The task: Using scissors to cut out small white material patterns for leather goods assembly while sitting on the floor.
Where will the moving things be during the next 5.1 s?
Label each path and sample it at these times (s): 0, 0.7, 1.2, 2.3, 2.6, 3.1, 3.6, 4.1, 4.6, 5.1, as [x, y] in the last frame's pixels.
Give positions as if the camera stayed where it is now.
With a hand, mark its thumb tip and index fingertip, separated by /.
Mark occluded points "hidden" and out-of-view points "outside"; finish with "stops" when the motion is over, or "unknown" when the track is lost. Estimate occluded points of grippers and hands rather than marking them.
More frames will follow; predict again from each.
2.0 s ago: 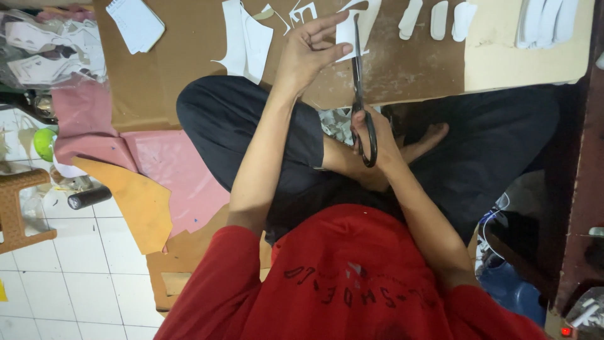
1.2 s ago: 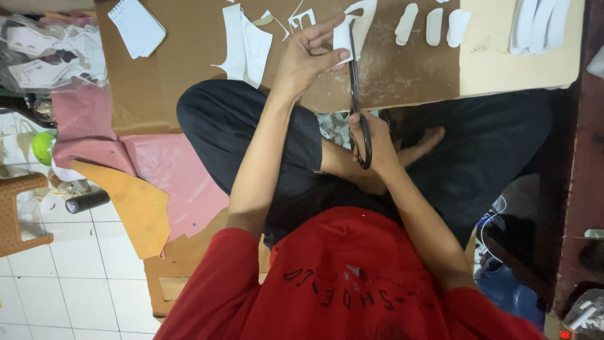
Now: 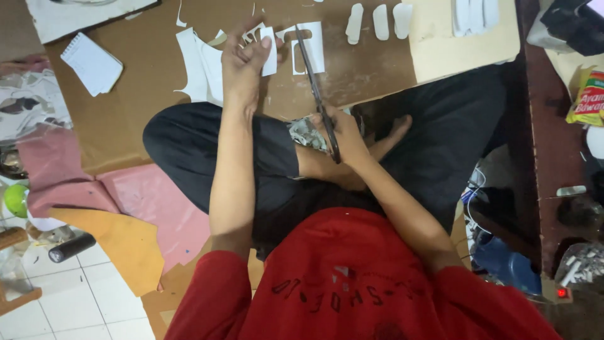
small white pattern piece: [268, 51] [293, 60] [296, 59] [303, 57] [302, 57] [296, 56] [290, 55] [286, 53] [284, 40] [287, 41]
left hand: [268, 45]/[256, 19] [289, 48]/[296, 53] [296, 54]/[299, 55] [306, 59]/[311, 60] [304, 59]/[311, 55] [296, 56]/[301, 58] [293, 53]/[289, 40] [290, 52]/[284, 35] [297, 55]/[286, 43] [295, 60]/[285, 43]
right hand: [314, 119]/[318, 124] [317, 116]/[310, 113] [317, 113]/[311, 102] [324, 115]/[312, 110] [325, 111]/[313, 102] [328, 117]/[319, 121] [330, 118]/[323, 128] [329, 120]/[327, 134] [314, 120]/[315, 130] [315, 114]/[316, 128]

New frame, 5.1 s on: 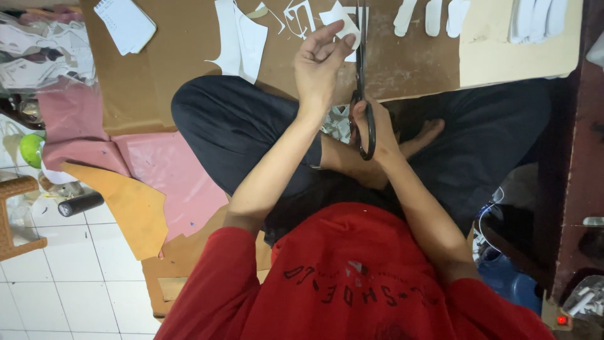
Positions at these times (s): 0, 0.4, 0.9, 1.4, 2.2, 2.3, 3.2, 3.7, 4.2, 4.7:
large black scissors: [361, 85] [361, 87] [361, 90] [361, 91] [372, 77] [373, 77] [366, 83] stops
small white pattern piece: [343, 24] [346, 24] [351, 24] [351, 27] [359, 42] [360, 44] [354, 39] [345, 44] [342, 44] [342, 35]
left hand: [347, 45]/[339, 26] [345, 40]/[338, 23] [346, 41]/[341, 21] [346, 42]/[342, 20] [357, 59]/[362, 34] [358, 60]/[362, 36] [356, 51]/[358, 50] [351, 45]/[353, 44] [352, 48]/[355, 45] [349, 43]/[349, 48]
right hand: [360, 105]/[354, 120] [359, 107]/[354, 121] [356, 109]/[353, 121] [354, 111]/[357, 128] [373, 96]/[361, 110] [373, 94]/[363, 111] [369, 103]/[354, 113] [369, 107]/[359, 119] stops

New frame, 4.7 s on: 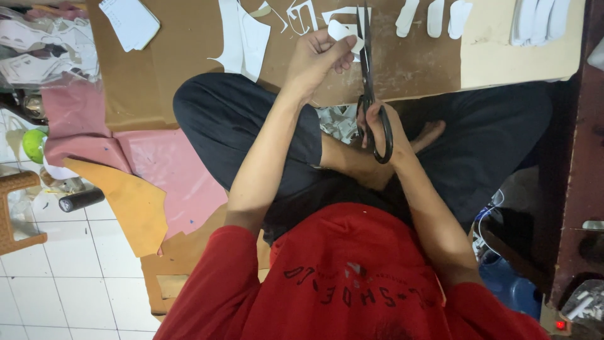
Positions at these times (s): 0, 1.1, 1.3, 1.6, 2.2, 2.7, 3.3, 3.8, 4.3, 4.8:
large black scissors: [368, 87] [426, 81] [428, 80] [420, 76] [428, 83] [426, 84] [423, 82] [424, 83] [423, 81] [428, 82]
small white pattern piece: [343, 35] [416, 9] [410, 8] [383, 7] [415, 6] [408, 8] [403, 10] [400, 12] [418, 7] [416, 13]
white offcut with cut-out holes: [349, 14] [349, 14] [349, 14] [349, 14] [349, 14] [349, 14] [349, 14] [349, 14] [349, 14] [386, 29]
left hand: [351, 43]/[351, 48] [411, 19]/[402, 8] [402, 5]/[395, 4] [375, 21]/[368, 11] [410, 15]/[395, 14] [393, 4]/[388, 1] [366, 27]/[362, 2] outside [418, 17]/outside [353, 26]/[363, 10]
right hand: [373, 109]/[360, 121] [433, 98]/[403, 114] [433, 99]/[404, 114] [409, 94]/[399, 106] [417, 101]/[406, 111] [416, 101]/[404, 111] [412, 101]/[402, 109] [413, 101]/[401, 110] [413, 100]/[401, 108] [415, 101]/[407, 111]

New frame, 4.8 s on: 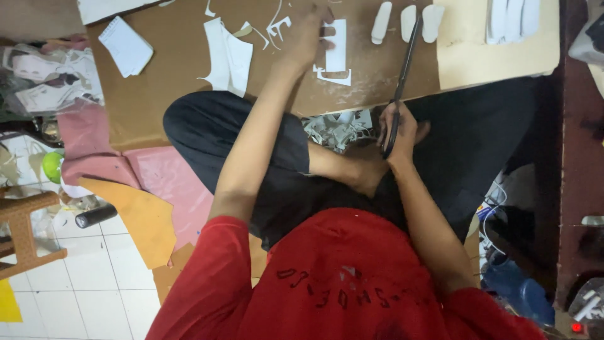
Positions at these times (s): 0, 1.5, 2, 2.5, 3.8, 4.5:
large black scissors: [400, 87] [407, 88] [416, 90] [411, 87] [365, 76] [365, 9]
white offcut with cut-out holes: [335, 45] [279, 96] [308, 103] hidden hidden hidden
thin white trimmings: [278, 30] [335, 71] hidden hidden hidden hidden
long white material sheet: [227, 58] [227, 58] [227, 58] [227, 58] [264, 80] [312, 19]
left hand: [325, 40]/[332, 24] [338, 79]/[341, 66] [350, 110]/[347, 113] [343, 98]/[339, 68] [200, 44]/[216, 27] [278, 20]/[278, 17]
right hand: [389, 106]/[384, 116] [397, 104]/[388, 112] [410, 103]/[393, 117] [401, 105]/[390, 114] [344, 109]/[356, 81] [319, 36]/[330, 17]

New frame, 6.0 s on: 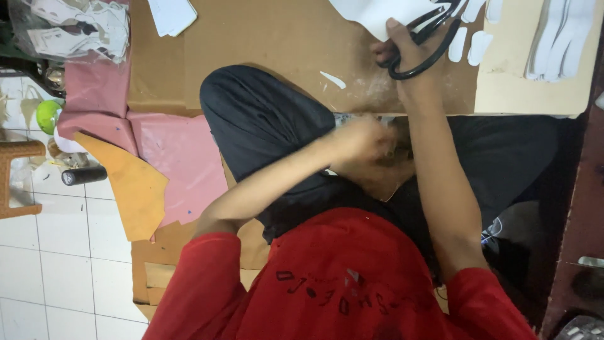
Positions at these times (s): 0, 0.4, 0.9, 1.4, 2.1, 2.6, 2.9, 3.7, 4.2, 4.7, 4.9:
large black scissors: [451, 14] [463, 8] [480, 9] [453, 50] [443, 36] [411, 112] [371, 134] [347, 103] [346, 102] [343, 105] [341, 100]
long white material sheet: [377, 13] [390, 10] [410, 1] [382, 55] [329, 36] [332, 51] [332, 49] [327, 50] [325, 55] [321, 59] [320, 63]
left hand: [382, 147]/[382, 146] [390, 180]/[383, 167] [354, 103]/[341, 83] [364, 107]/[375, 99] [246, 21]/[229, 8] [281, 34]/[276, 15] [325, 67]/[319, 32] [326, 59]/[328, 57] [324, 62]/[321, 61] [322, 68]/[323, 68] [320, 74]/[322, 73]
right hand: [394, 25]/[416, 13] [399, 24]/[403, 12] outside [390, 78]/[397, 61] [404, 44]/[435, 29] [398, 130]/[400, 130] [368, 154]/[367, 156] [351, 117]/[342, 129] [351, 112]/[344, 131] [347, 115]/[346, 139] [344, 111]/[346, 135]

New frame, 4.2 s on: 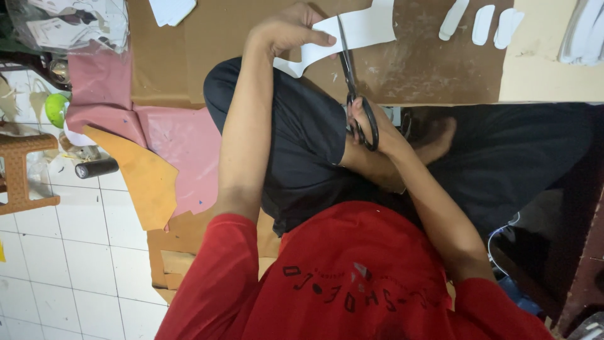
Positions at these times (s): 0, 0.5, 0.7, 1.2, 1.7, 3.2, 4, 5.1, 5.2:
large black scissors: [351, 87] [348, 90] [346, 85] [366, 94] [377, 100] [474, 43] [481, 71] [422, 87] [412, 98]
long white material sheet: [328, 36] [324, 40] [323, 45] [298, 16] stops
angular white material piece: hidden hidden hidden [359, 27] [352, 23] [354, 27] [354, 27] [368, 15] [369, 19]
left hand: [328, 44]/[325, 43] [326, 50]/[328, 50] [324, 57]/[327, 56] [314, 16]/outside [341, 30]/[331, 18] [341, 34]/[334, 28] [342, 37]/[335, 28] [349, 36]/[354, 18] [349, 37]/[352, 20]
right hand: [356, 98]/[349, 118] [352, 101]/[352, 127] [348, 97]/[352, 122] [366, 111]/[369, 133] [374, 123]/[373, 135] [481, 56]/[443, 77] [490, 85]/[448, 104] [425, 103]/[403, 121] [412, 120]/[396, 129]

